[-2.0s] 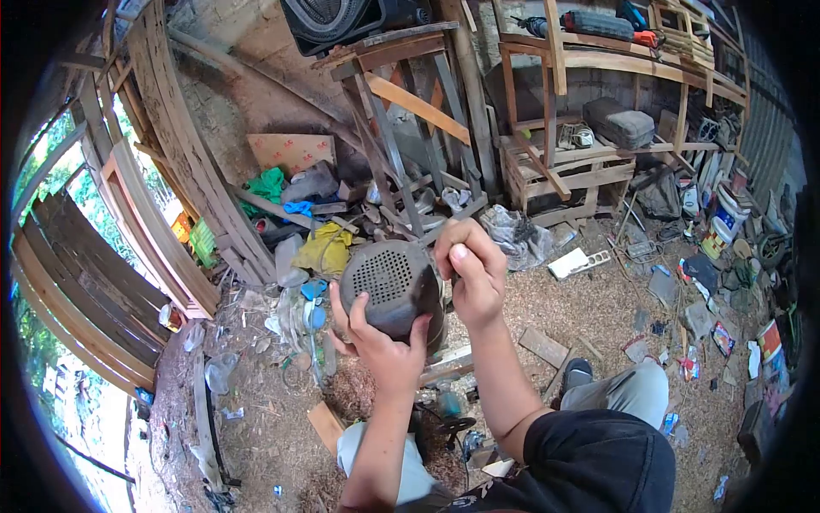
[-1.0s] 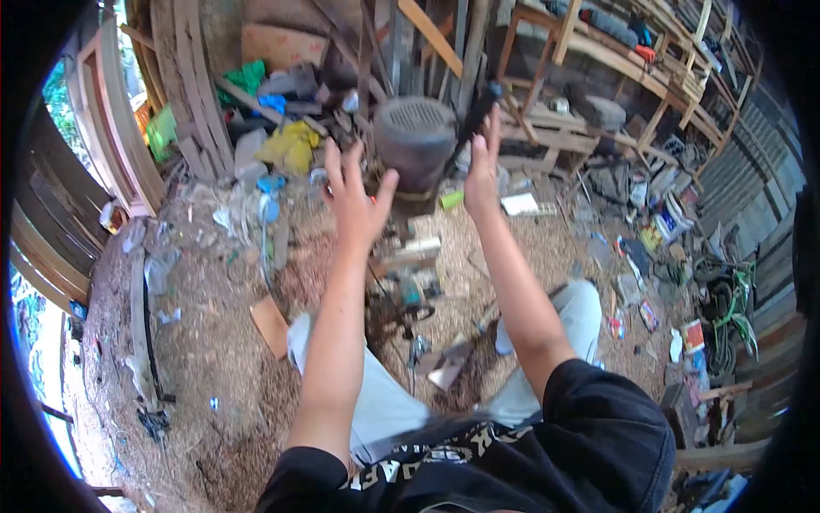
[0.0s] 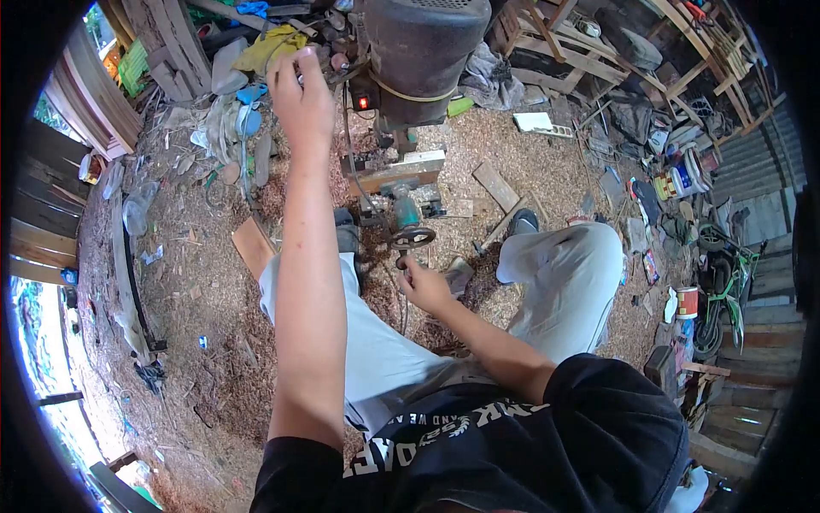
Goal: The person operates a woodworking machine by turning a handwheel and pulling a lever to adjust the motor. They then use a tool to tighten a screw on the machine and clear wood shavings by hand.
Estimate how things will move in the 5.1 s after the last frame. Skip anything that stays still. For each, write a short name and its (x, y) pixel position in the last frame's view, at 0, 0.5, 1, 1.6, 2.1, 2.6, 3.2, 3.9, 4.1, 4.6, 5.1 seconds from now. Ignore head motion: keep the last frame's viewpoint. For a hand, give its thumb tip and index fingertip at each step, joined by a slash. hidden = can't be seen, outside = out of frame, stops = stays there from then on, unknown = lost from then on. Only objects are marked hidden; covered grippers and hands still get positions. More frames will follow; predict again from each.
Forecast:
black machine feed lever: outside outside outside outside outside outside outside (534, 16) (528, 27) (541, 14) (512, 15)
gray machine motor with vented top: (423, 49) (423, 49) (423, 49) (423, 49) (423, 49) (423, 49) (423, 49) (430, 24) stops
left hand: (311, 53)/(307, 52) (282, 52)/(302, 55) (316, 48)/(329, 54) (298, 52)/(312, 56) (324, 57)/(330, 62) (430, 67)/(391, 8) (452, 61)/(403, 3) (458, 62)/(421, 6) (464, 55)/outside (462, 52)/outside (454, 59)/outside
right hand: (403, 271)/(408, 267) (398, 266)/(395, 253) (390, 271)/(388, 260) (383, 274)/(384, 260) (384, 274)/(383, 259) (482, 135)/(477, 140) outside outside outside outside outside

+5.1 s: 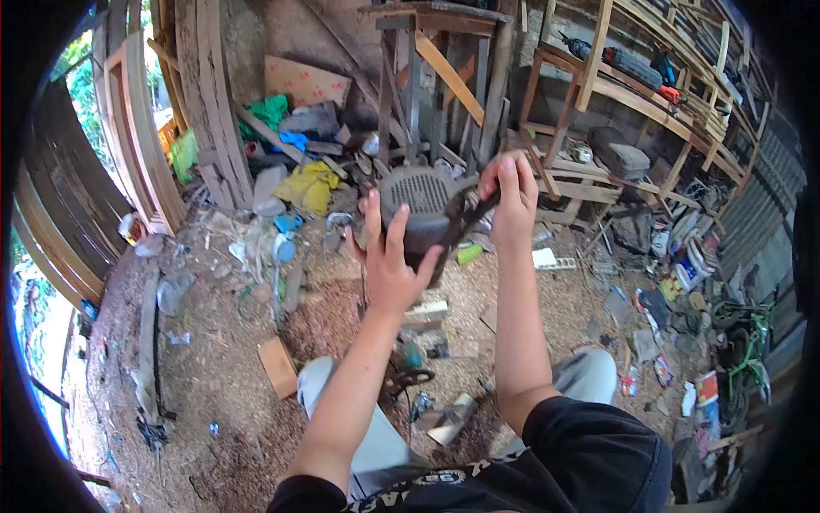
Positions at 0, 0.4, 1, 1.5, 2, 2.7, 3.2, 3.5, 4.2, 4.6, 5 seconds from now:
black machine feed lever: (471, 214) (478, 204) (482, 164) (482, 164) hidden hidden hidden hidden hidden hidden hidden
left hand: (436, 249)/(402, 207) (393, 263)/(378, 221) (388, 273)/(390, 256) (340, 247)/(345, 239) (309, 251)/(327, 240) (315, 250)/(338, 244) (324, 249)/(343, 245) (326, 250)/(344, 248) (344, 241)/(350, 227) (370, 241)/(362, 227) (374, 243)/(367, 235)
right hand: (507, 158)/(495, 174) (502, 180)/(491, 162) (472, 206)/(469, 183) (437, 359)/(434, 362) (369, 403)/(372, 400) (372, 406)/(376, 403) (377, 407)/(383, 404) (429, 387)/(429, 391) (451, 396)/(463, 380) (458, 424)/(462, 426) (449, 454)/(447, 455)

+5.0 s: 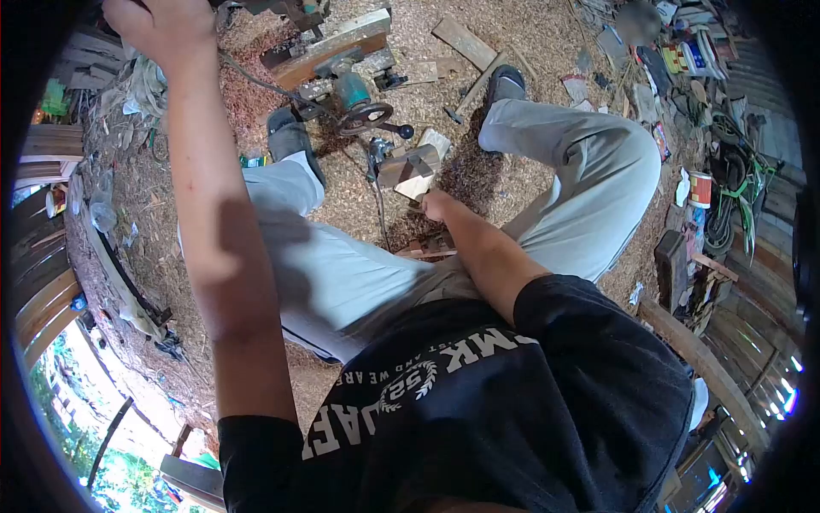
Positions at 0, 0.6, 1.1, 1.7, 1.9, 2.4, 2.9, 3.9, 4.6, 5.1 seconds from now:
thin wooden stick: hidden (425, 200) (454, 118) (405, 24) (370, 20) (352, 40) (327, 46) (315, 57) (307, 58) (308, 58)
right hand: (428, 212)/(425, 212) (433, 196)/(435, 193) (471, 125)/(468, 119) (437, 20)/(433, 24) (400, 17)/(398, 21) (371, 39)/(372, 44) (338, 52)/(345, 49) (306, 70)/(317, 73) (303, 65)/(314, 67) (302, 67)/(311, 65)

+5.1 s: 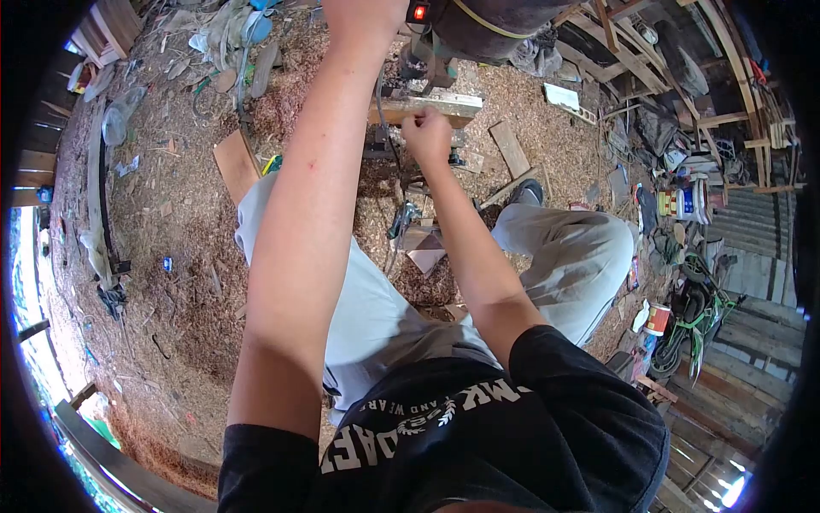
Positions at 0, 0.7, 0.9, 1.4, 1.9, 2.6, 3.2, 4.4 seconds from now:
thin wooden stick: (415, 109) (412, 116) (420, 109) (415, 107) (412, 114) (410, 109) (413, 109) (436, 106)
right hand: (408, 114)/(413, 116) (409, 121)/(416, 120) (417, 112)/(425, 113) (414, 111)/(421, 114) (412, 119)/(418, 119) (420, 117)/(424, 114) (410, 119)/(413, 113) (454, 117)/(455, 111)

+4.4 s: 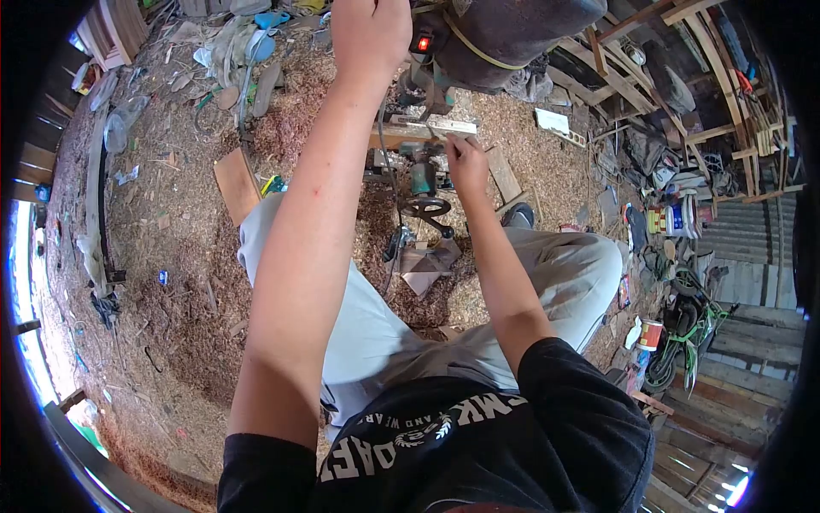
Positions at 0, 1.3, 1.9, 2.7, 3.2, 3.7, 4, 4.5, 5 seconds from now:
thin wooden stick: (433, 132) (424, 126) (423, 121) (414, 128) (419, 125) (418, 144) (428, 129) (434, 131) (480, 164)
right hand: (450, 143)/(451, 138) (434, 142)/(436, 135) (405, 135)/(405, 138) (407, 135)/(407, 137) (403, 136)/(403, 135) (420, 146)/(417, 148) (436, 135)/(432, 139) (441, 141)/(447, 142) (472, 170)/(480, 171)

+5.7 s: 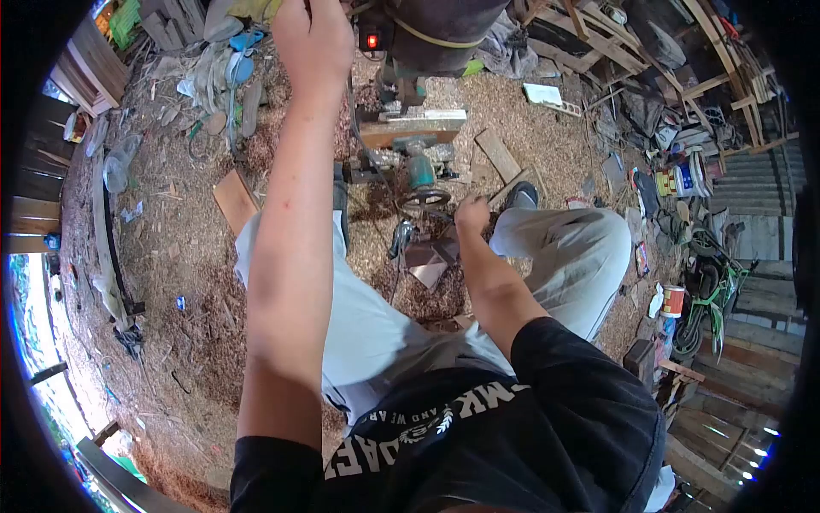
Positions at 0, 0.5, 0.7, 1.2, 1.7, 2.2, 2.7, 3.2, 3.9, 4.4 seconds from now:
right hand: (472, 190)/(476, 196) (421, 229)/(448, 205) (425, 214)/(447, 204) (425, 226)/(444, 214) (420, 228)/(442, 215) (424, 235)/(431, 219) (421, 232)/(428, 224) (428, 231)/(429, 216) (430, 225)/(431, 217) (466, 160)/(464, 165)

